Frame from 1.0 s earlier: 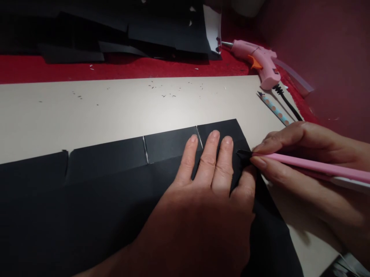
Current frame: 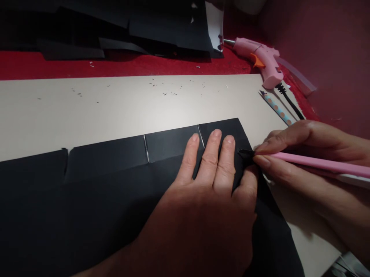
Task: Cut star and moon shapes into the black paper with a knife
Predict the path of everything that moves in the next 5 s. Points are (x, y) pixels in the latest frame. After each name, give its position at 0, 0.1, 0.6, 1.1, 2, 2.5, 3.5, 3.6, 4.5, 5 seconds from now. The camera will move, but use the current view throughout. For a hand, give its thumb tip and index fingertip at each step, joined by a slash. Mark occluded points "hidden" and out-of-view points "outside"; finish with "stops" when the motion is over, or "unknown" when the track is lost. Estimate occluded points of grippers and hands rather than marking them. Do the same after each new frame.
right hand: (255, 158)/(259, 158) (256, 156)/(262, 158) (256, 153)/(261, 156) (258, 153)/(262, 156) (255, 161)/(261, 162) (257, 159)/(263, 155) (258, 153)/(261, 154) (259, 153)/(262, 153) (260, 153)/(267, 155) (259, 151)/(265, 154)

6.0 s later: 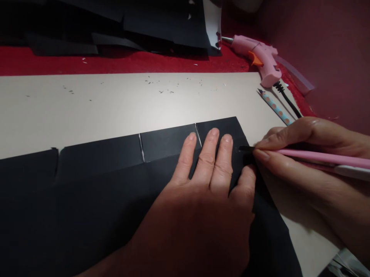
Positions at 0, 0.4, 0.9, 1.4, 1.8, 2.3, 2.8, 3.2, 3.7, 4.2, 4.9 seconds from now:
pink utility knife: (319, 157) (319, 158) (322, 158) (324, 157) (326, 157) outside (347, 153) (331, 154) (325, 141) (345, 147) (345, 150)
black paper sheet with slit flaps: (135, 222) (135, 222) (135, 222) (135, 222) (135, 222) (135, 222) (135, 222) (135, 222) (179, 215) (194, 234) (191, 229)
left hand: (252, 201)/(249, 164) (252, 200)/(250, 164) (251, 202)/(250, 166) (251, 199)/(247, 163) (253, 201)/(248, 163) (244, 202)/(249, 165) (201, 164)/(190, 130) (215, 145)/(207, 133) (227, 140)/(218, 125) (227, 144)/(220, 132) (240, 135)/(223, 134)
right hand: (258, 154)/(264, 157) (256, 154)/(264, 155) (256, 155)/(265, 157) (257, 152)/(264, 157) (256, 153)/(261, 152) (274, 124)/(266, 118) unknown

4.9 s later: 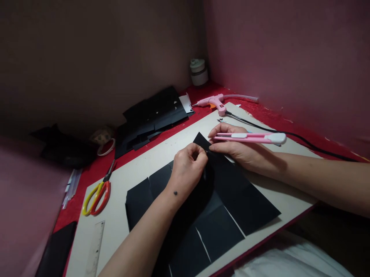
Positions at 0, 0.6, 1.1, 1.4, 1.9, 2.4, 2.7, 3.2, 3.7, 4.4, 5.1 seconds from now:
pink utility knife: (249, 138) (249, 137) (248, 140) (256, 150) (256, 136) (252, 135) (249, 137) (248, 138) stops
black paper sheet with slit flaps: (197, 202) (188, 207) stops
tiny black paper cutout: (206, 152) (180, 150) stops
left hand: (209, 149)/(205, 151) (163, 138)/(165, 133) (191, 150)/(192, 141) (191, 152)/(194, 144) (212, 160)/(211, 148) (214, 163)/(210, 147) stops
right hand: (210, 147)/(212, 139) (211, 149)/(212, 137) (211, 149)/(212, 137) (215, 141)/(217, 134) (216, 145)/(218, 144) (215, 150)/(216, 151) stops

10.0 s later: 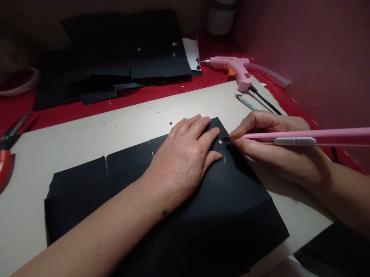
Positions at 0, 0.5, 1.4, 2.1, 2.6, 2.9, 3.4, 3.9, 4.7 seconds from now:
pink utility knife: (308, 137) (318, 132) (335, 148) (328, 144) (317, 141) (307, 141) (304, 142) (303, 142) (303, 146)
black paper sheet with slit flaps: (173, 217) (173, 217) (180, 223) (172, 216) (167, 209) (164, 206) stops
left hand: (221, 154)/(217, 132) (219, 154)/(217, 130) (201, 179)/(201, 146) (216, 183)/(217, 155) (224, 183)/(221, 155) stops
right hand: (235, 142)/(236, 142) (236, 134)/(240, 138) (242, 136)/(231, 135) (240, 141)/(242, 146) (233, 146)/(235, 147) stops

